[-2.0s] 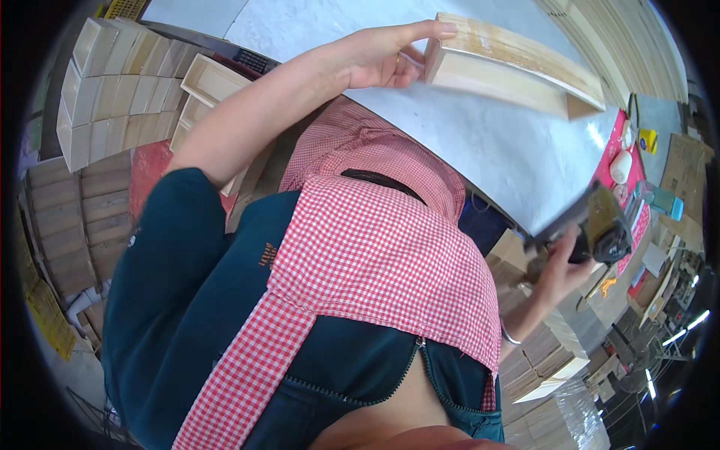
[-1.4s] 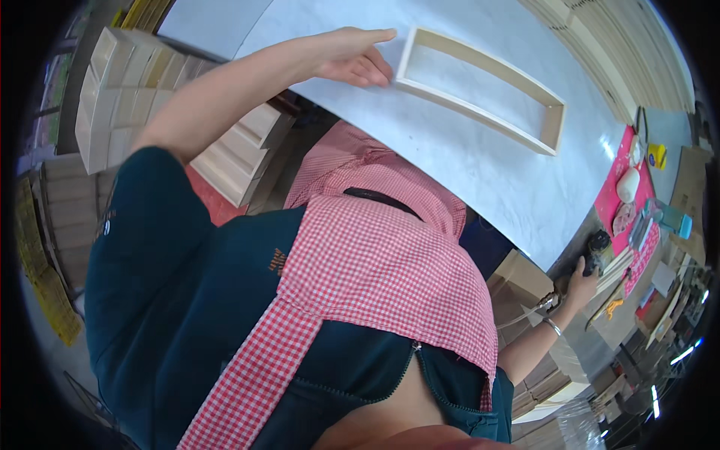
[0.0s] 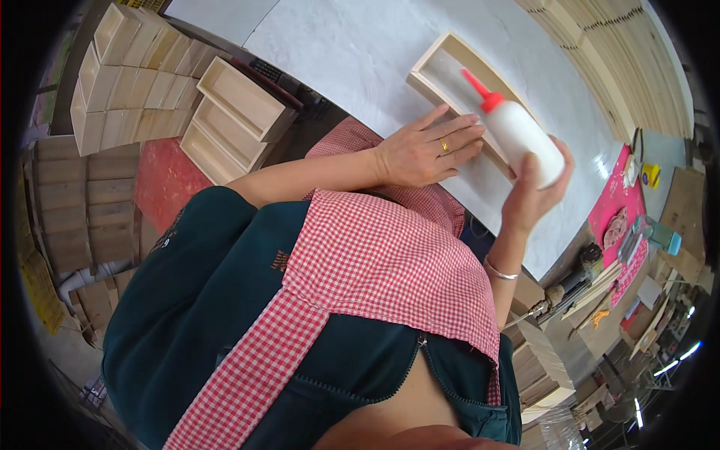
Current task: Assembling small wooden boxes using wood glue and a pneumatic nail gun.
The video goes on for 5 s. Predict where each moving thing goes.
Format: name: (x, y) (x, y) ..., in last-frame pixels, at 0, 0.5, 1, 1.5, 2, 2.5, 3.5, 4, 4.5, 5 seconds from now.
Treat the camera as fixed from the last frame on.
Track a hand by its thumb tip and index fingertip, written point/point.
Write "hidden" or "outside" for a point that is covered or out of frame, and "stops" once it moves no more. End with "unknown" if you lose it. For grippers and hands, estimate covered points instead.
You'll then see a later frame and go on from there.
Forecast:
white glue bottle with red nozzle: (521, 139) (483, 115) (502, 89) (526, 107) (561, 167) (579, 212) (497, 164) (489, 151) (535, 224) (553, 260)
left hand: (456, 166)/(476, 144) (454, 175)/(475, 148) (455, 178)/(474, 152) (455, 177)/(471, 151) (450, 177)/(467, 150) (449, 174)/(465, 148) (452, 180)/(468, 156) (451, 181)/(463, 156) (449, 176)/(461, 153) (446, 175)/(459, 152)
right hand: (534, 151)/(557, 143) (477, 123)/(514, 105) (495, 91)/(532, 86) (519, 106)/(553, 108) (560, 164)/(585, 173) (581, 209)/(595, 219) (503, 174)/(533, 172) (482, 151)/(520, 148) (535, 223)/(557, 228) (552, 259)/(567, 265)

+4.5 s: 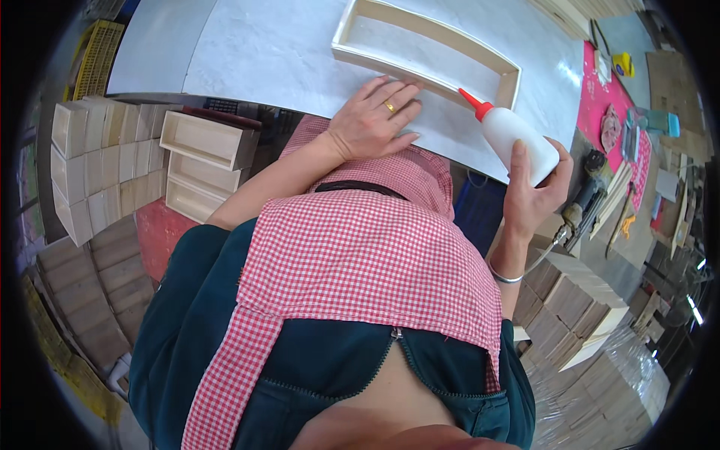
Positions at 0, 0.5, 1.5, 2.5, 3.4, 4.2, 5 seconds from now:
white glue bottle with red nozzle: (518, 143) (553, 176) hidden hidden (609, 98) stops
wide thin wooden panel: hidden hidden hidden (533, 400) (431, 53) (434, 55) (436, 59)
left hand: (414, 132)/(416, 104) (411, 131)/(414, 104) (380, 127)/(391, 105) (394, 119)/(410, 99) (346, 56)/(341, 40) (338, 51)/(332, 41) (331, 54)/(325, 46)
right hand: (517, 142)/(543, 140) (552, 176)/(572, 177) (581, 149)/(582, 151) (523, 372)/(515, 369) (512, 112)/(512, 69) (507, 110)/(513, 77) (513, 130)/(512, 129)

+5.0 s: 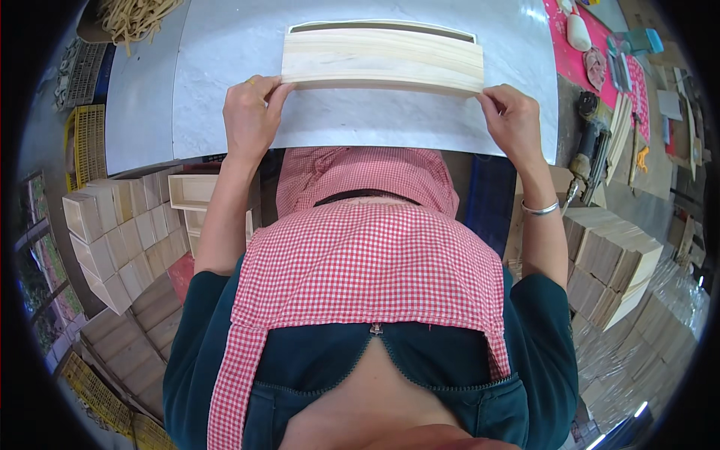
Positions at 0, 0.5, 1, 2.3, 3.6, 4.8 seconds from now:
narrow wooden strip: hidden hidden hidden (386, 11) (386, 22) (386, 30)
left hand: (287, 87)/(279, 82) (291, 98)/(287, 94) (274, 104)/(269, 93) (290, 27)/(292, 13) (296, 28)/(297, 28) (280, 52)/(289, 47)
right hand: (485, 100)/(484, 99) (491, 99)/(490, 100) (484, 102)/(485, 97) (488, 35)/(483, 26) (481, 27)/(480, 28) (490, 57)/(488, 54)

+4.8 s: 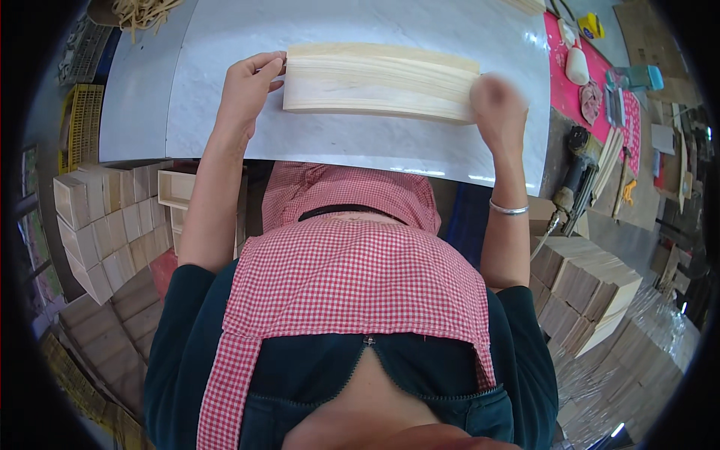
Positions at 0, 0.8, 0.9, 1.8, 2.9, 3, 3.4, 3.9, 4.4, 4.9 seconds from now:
left hand: (276, 63)/(285, 58) (438, 115)/(444, 78) (440, 116)/(444, 81) (431, 119)/(434, 86) (431, 123)/(436, 87) (434, 121)/(440, 84) (442, 117)/(448, 77) (447, 115)/(448, 79) (446, 113)/(446, 82) (455, 116)/(451, 78)
right hand: (483, 86)/(481, 82) (476, 87)/(478, 81) (474, 87)/(475, 80) (473, 130)/(472, 126) (468, 83)/(468, 75) (470, 88)/(471, 80) (564, 173)/(581, 175) (475, 129)/(476, 121) (480, 133)/(480, 129) (575, 171)/(584, 181)

